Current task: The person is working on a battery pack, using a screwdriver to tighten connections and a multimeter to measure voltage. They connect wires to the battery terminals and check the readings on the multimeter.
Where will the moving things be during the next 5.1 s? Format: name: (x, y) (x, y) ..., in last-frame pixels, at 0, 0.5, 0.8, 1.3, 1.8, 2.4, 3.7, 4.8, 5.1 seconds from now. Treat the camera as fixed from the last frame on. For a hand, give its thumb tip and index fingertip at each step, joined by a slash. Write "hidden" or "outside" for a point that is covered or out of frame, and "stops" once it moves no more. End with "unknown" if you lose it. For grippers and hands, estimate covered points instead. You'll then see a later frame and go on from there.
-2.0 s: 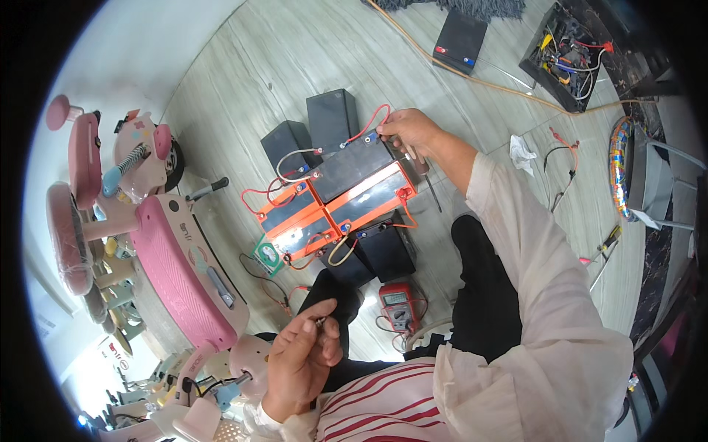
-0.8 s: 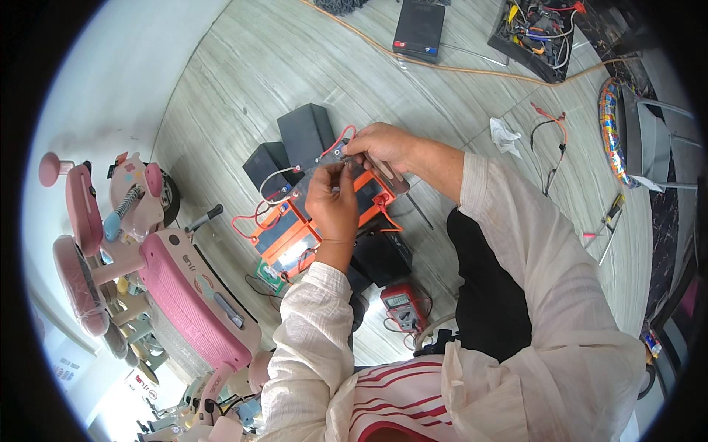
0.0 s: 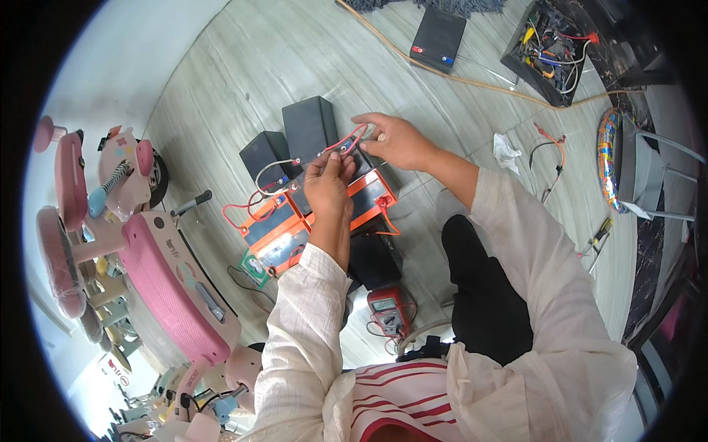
brown-handled screwdriver: (413, 179) (427, 165) (413, 120) (360, 137) (349, 145) (352, 153) (318, 159) (316, 153) (315, 151)
small terminal screw: hidden hidden hidden (341, 142) (345, 141) (355, 143) (368, 131) hidden hidden
left hand: (331, 152)/(330, 153) (349, 147)/(350, 147) (342, 145)/(342, 144) (343, 146)/(338, 139) (346, 144)/(342, 140) (356, 146)/(354, 143) (372, 133)/(377, 128) (364, 150)/(369, 146) (163, 237)/(163, 229)
right hand: (361, 142)/(360, 132) (377, 142)/(378, 128) (403, 86)/(401, 70) (385, 108)/(378, 95) (367, 122)/(359, 113) (363, 159)/(379, 129) (327, 160)/(320, 130) (303, 152)/(318, 127) (300, 137)/(315, 115)

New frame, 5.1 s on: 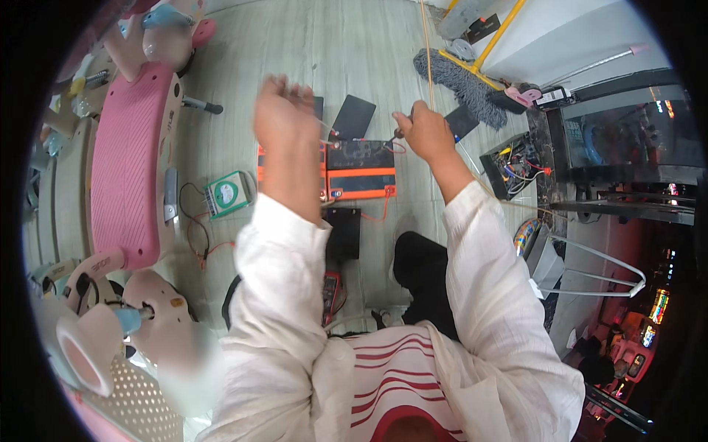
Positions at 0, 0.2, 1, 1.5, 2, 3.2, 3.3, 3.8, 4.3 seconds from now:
left hand: (278, 84)/(281, 80) (279, 107)/(281, 95) (411, 268)/(404, 256) (419, 272)/(412, 255) stops

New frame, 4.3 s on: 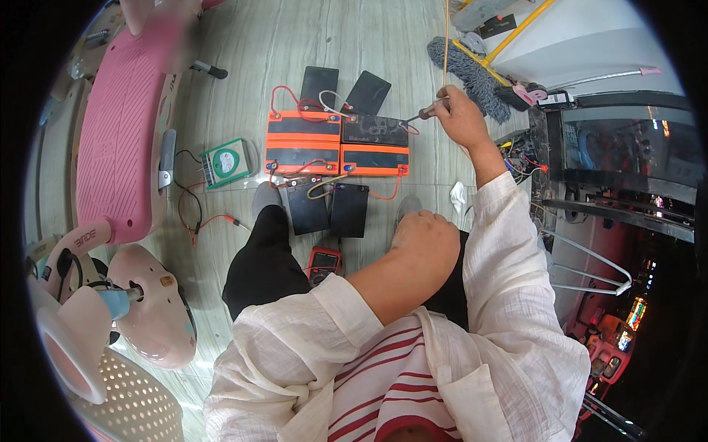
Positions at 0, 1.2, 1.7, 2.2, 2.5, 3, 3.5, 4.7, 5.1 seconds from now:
brown-handled screwdriver: (427, 113) (430, 112) (424, 111) (426, 112) (428, 114) (431, 115) (319, 154) (396, 115) (430, 124)
right hand: (433, 101)/(444, 101) (432, 103)/(448, 105) (431, 105)/(451, 106) (433, 105)/(451, 106) (435, 107)/(449, 106) (434, 104)/(448, 108) (329, 157)/(333, 136) (397, 112)/(409, 109) (435, 115)/(445, 117)

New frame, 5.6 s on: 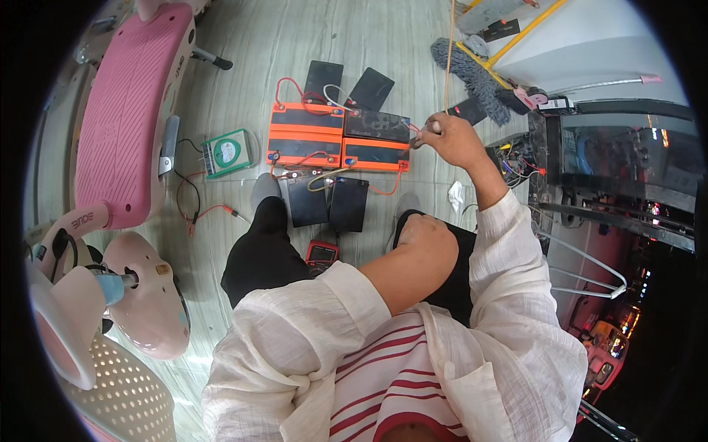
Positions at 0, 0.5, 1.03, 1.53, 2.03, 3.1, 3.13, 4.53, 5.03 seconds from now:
brown-handled screwdriver: (419, 139) (382, 145) (380, 143) (380, 144) (380, 144) (378, 144) (378, 144) hidden (377, 145)
right hand: (421, 132)/(430, 132) (388, 145)/(398, 138) (382, 142)/(391, 135) (386, 141)/(395, 130) stops

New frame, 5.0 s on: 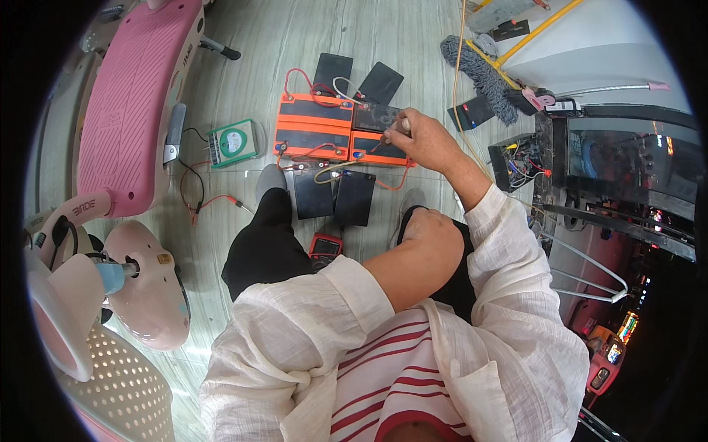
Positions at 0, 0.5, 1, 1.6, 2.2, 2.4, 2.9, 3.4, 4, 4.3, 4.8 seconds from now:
brown-handled screwdriver: (387, 138) (396, 137) (406, 136) (468, 219) (390, 244) (382, 240) (389, 236) stops
red digital multimeter: (324, 251) (324, 251) (324, 251) (324, 251) (321, 260) (319, 264) (313, 253) (313, 248) (450, 242) (428, 152) (405, 103)
red and black test leads: hidden hidden hidden (342, 263) (342, 263) (342, 263) (342, 263) (340, 283) (476, 344) (472, 282) (483, 279)
left hand: (433, 255)/(435, 241) (435, 254)/(436, 240) (446, 220)/(436, 210) (373, 209)/(362, 183) (318, 247)/(311, 237) (324, 248)/(313, 230) (325, 247)/(299, 225) (321, 242)/(292, 205) (414, 261)/(394, 178) (399, 129)/(406, 102) (367, 84)/(378, 80)

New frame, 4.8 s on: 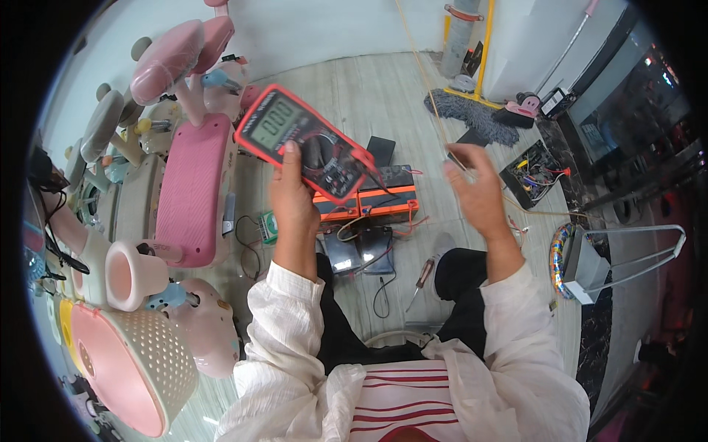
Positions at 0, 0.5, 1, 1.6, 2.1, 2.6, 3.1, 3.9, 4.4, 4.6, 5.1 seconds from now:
red digital multimeter: (303, 144) (357, 163) (356, 171) (355, 173) (355, 175) (325, 159) (200, 191) (389, 215) (388, 228) (387, 227) (396, 225)
red and black test leads: (389, 227) (393, 273) (390, 272) (389, 273) (390, 274) (390, 257) (445, 150) (382, 309) (377, 320) stops
left hand: (288, 143)/(303, 141) (315, 154)/(350, 149) (352, 166)/(358, 162) (351, 167)/(359, 164) (351, 167)/(360, 164) (307, 153)/(326, 149) (179, 192)/(191, 172) (372, 198)/(395, 200) (374, 207)/(399, 213) (365, 206)/(393, 207) (379, 206)/(403, 213)
right hand: (444, 167)/(453, 146) (379, 204)/(381, 176) (375, 211)/(379, 189) (372, 218)/(378, 195) (372, 216)/(378, 194) (381, 231)/(377, 203) (518, 155)/(515, 149) (404, 193)/(403, 171) (407, 199)/(401, 177) (404, 201)/(399, 181) (402, 205)/(399, 180)

